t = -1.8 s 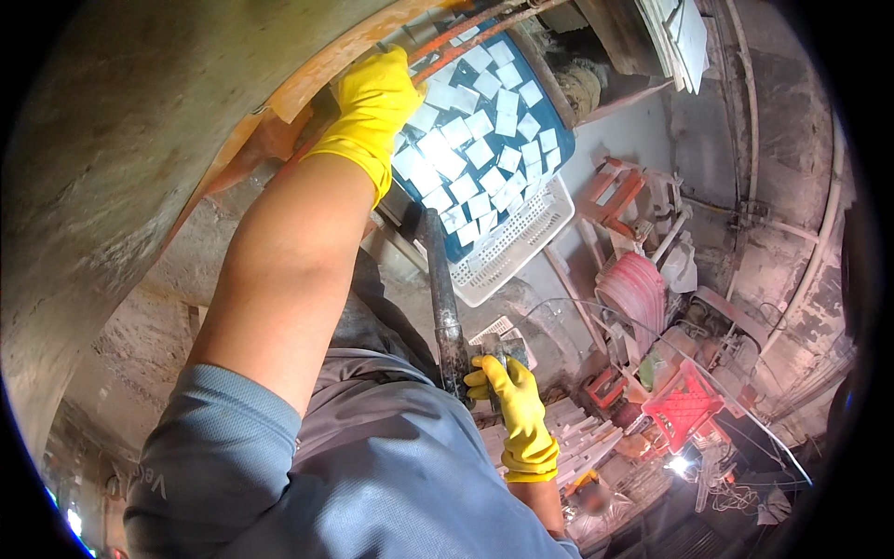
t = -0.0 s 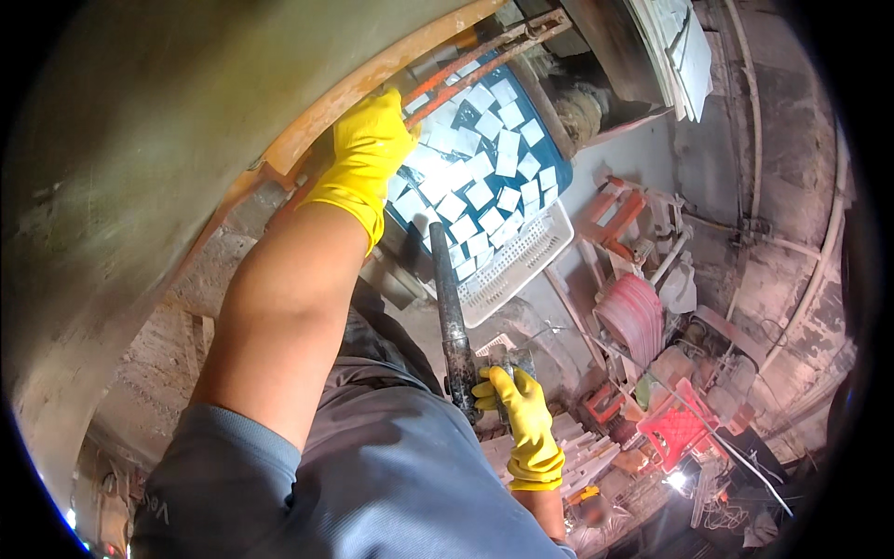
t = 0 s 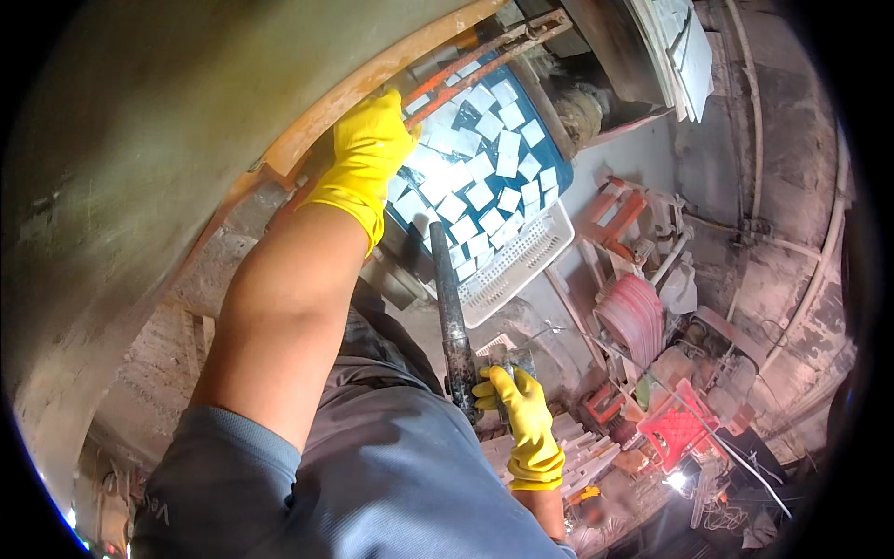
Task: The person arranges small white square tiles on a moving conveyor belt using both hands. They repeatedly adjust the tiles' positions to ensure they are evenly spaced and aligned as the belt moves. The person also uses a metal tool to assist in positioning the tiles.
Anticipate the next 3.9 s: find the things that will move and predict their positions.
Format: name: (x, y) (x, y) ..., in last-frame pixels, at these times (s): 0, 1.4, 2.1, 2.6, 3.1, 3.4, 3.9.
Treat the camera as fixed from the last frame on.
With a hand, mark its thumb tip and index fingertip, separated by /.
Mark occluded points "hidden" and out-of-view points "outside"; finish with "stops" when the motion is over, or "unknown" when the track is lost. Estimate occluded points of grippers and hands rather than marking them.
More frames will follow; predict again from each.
black electric blower with long nozzle: (464, 358) (463, 343) (471, 336) (463, 339) (420, 352) (405, 372) (408, 380)
left hand: (418, 125)/(391, 99) (408, 123)/(379, 90) (404, 122)/(374, 89) (399, 119)/(371, 88) (392, 111)/(366, 85) (389, 105)/(362, 80) (384, 96)/(350, 59)
right hand: (496, 370)/(486, 375) (495, 355)/(481, 363) (508, 344)/(490, 353) (495, 350)/(478, 358) (441, 376)/(432, 377) (418, 395)/(410, 395) (423, 389)/(407, 393)

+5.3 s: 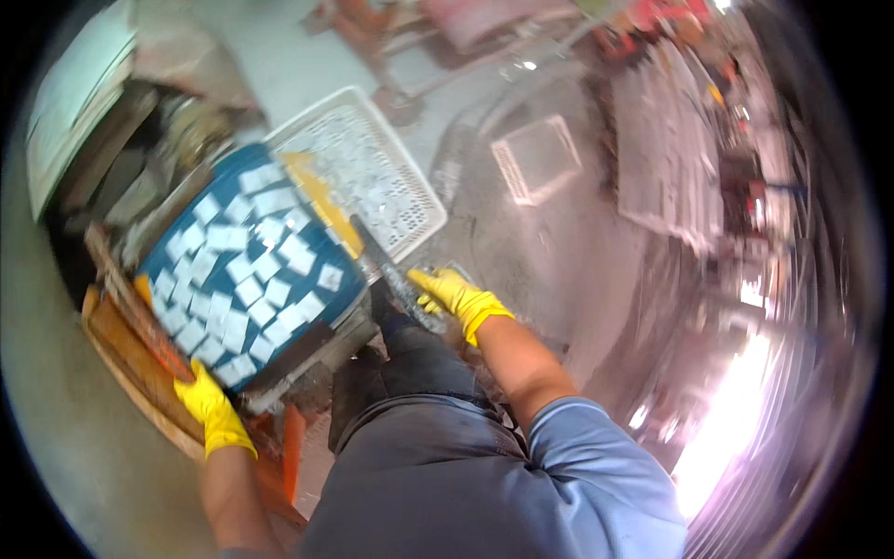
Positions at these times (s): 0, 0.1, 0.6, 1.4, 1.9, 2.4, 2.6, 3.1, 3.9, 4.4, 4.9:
black electric blower with long nozzle: (407, 289) (423, 305) (450, 369) (463, 387) (407, 413) (308, 403) (279, 388) (234, 365) (222, 356) (216, 368) (46, 325)
left hand: (196, 358)/(183, 366) (193, 356)/(182, 363) (206, 306)/(196, 316) (192, 335)/(179, 338) (205, 348)/(185, 358) stops
right hand: (411, 274)/(415, 287) (424, 294)/(425, 308) (441, 371)/(437, 378) (476, 386)/(473, 390) (456, 393)/(469, 380) (370, 337)/(405, 328) (343, 308)/(384, 295) (299, 268)/(345, 247) (294, 257)/(327, 234) (284, 272)/(322, 240) (106, 197)/(119, 156)

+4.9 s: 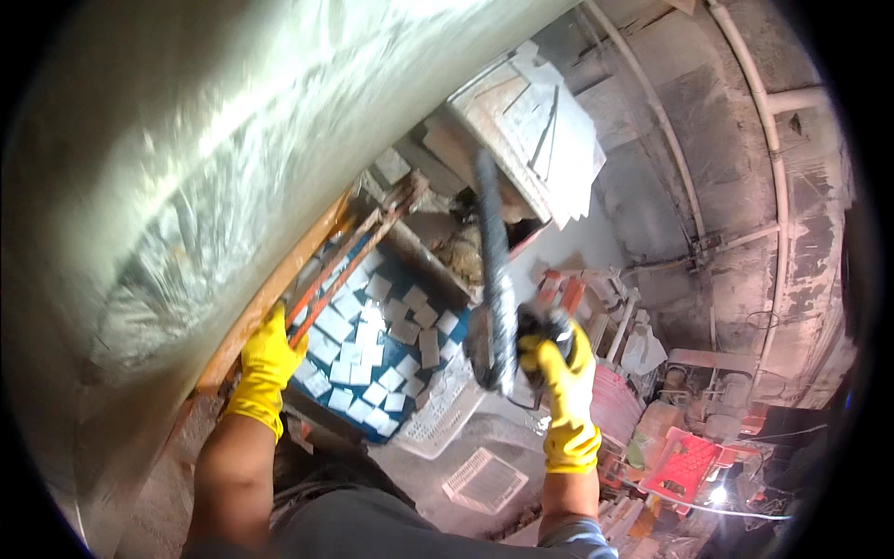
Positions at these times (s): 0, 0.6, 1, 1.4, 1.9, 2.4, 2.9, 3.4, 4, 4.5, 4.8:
black electric blower with long nozzle: (503, 319) (548, 89) (542, 92) (542, 92) (542, 92) (542, 92) (542, 92) hidden hidden hidden hidden
left hand: (303, 337)/(278, 304) (326, 338)/(304, 316) (327, 339)/(303, 306) (329, 329)/(305, 299) (324, 455)/(322, 420) (178, 472)/(169, 456) (156, 443)/(142, 425) (111, 455)/(109, 448) (47, 372)/(47, 370) (20, 327)/(22, 325) unknown
right hand: (545, 342)/(547, 315) (586, 107)/(570, 96) (517, 201)/(511, 205) (388, 425)/(388, 415) (359, 477)/(360, 465) (324, 502)/(327, 490) (216, 481)/(220, 461) (38, 310)/(29, 287) (26, 183)/(31, 155) unknown

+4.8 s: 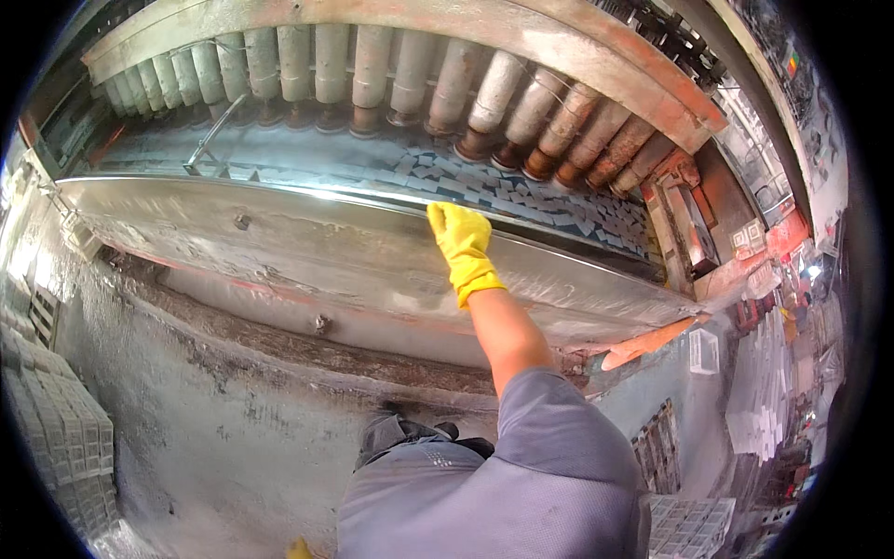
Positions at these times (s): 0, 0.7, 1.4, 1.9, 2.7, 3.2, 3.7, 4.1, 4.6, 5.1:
left hand: (294, 520)/(281, 519) (216, 491)/(216, 496) (117, 436)/(121, 443) (80, 394)/(83, 398) (47, 350)/(48, 355) (38, 324)/(40, 330) (28, 301)/(30, 308) (15, 249)/(16, 251) (22, 253)/(23, 259) (22, 218)/(21, 221)
right hand: (432, 209)/(441, 212) (192, 198)/(198, 175) (151, 166)/(161, 167) (90, 175)/(91, 169) (79, 177)/(83, 169) (63, 240)/(68, 236) (46, 231)/(51, 232) (52, 235)/(57, 236) (30, 212)/(32, 215) (42, 184)/(44, 186)

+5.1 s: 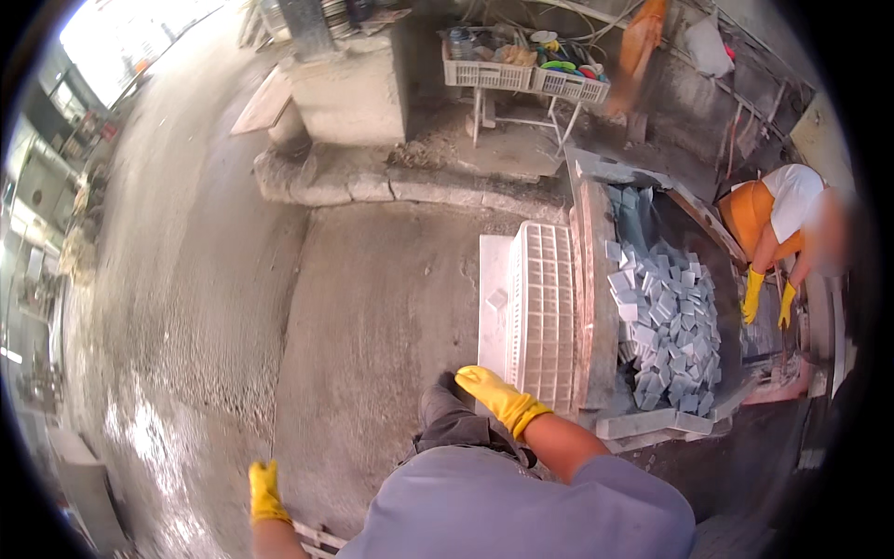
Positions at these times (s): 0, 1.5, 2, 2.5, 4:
left hand: (273, 462)/(262, 461) (538, 76)/(542, 77) (599, 102)/(597, 96) (599, 105)/(596, 106) (701, 106)/(701, 105)
right hand: (455, 377)/(454, 374) (570, 129)/(571, 137) (625, 165)/(624, 177) (664, 183)/(664, 190) (724, 200)/(721, 200)

